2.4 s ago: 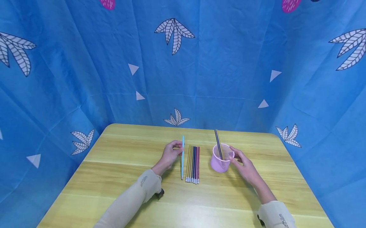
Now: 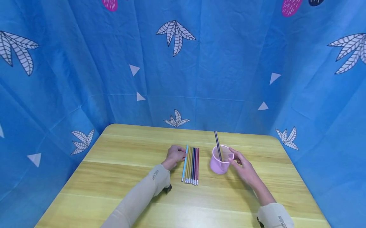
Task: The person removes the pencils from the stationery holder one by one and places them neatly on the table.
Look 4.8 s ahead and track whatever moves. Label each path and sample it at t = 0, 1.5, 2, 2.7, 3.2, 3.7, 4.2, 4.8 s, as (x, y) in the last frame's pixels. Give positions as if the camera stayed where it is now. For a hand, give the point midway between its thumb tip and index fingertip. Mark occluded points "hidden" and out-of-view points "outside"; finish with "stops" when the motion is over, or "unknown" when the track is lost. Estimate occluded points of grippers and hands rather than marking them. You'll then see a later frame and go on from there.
left hand: (188, 153) (188, 153) (188, 153) (191, 147) (206, 143) (217, 142) (218, 141) (217, 138)

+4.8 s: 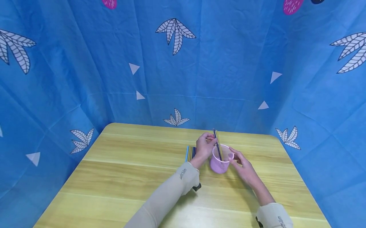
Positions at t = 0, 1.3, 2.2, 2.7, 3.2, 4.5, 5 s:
dark blue pencil: (218, 146) (213, 139) (207, 137) (203, 138) (196, 138) (181, 150) (179, 153)
left hand: (217, 138) (209, 131) (203, 129) (198, 128) (192, 128) (181, 138) (181, 141)

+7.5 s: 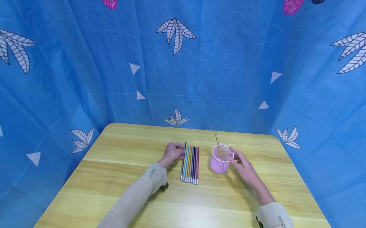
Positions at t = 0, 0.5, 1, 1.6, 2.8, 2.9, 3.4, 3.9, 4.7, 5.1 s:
left hand: (186, 149) (187, 151) (187, 151) (187, 151) (199, 141) (202, 141) (216, 140) (220, 140) (218, 134) (217, 133)

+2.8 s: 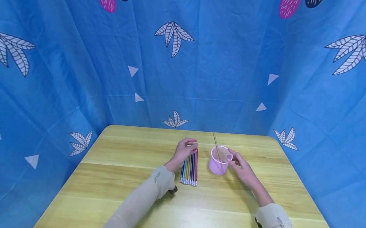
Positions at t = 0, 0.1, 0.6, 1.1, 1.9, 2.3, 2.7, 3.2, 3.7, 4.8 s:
yellow pencil: (217, 148) (217, 148) (217, 148) (217, 148) (216, 144) (216, 142) (213, 140) (209, 137) (201, 136) (189, 143)
left hand: (198, 142) (200, 142) (215, 141) (219, 141) (216, 136) (215, 135) (212, 132) (208, 129) (200, 126) (190, 131)

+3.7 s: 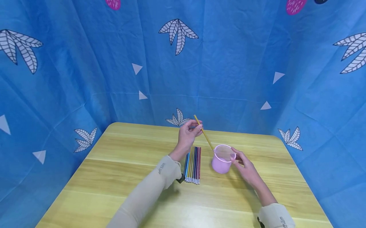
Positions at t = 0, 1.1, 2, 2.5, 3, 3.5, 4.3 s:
yellow pencil: (205, 134) (192, 141) (185, 147) (183, 150) (182, 152) (181, 155) (182, 158)
left hand: (203, 124) (194, 130) (188, 135) (186, 137) (184, 140) (185, 142) (185, 144)

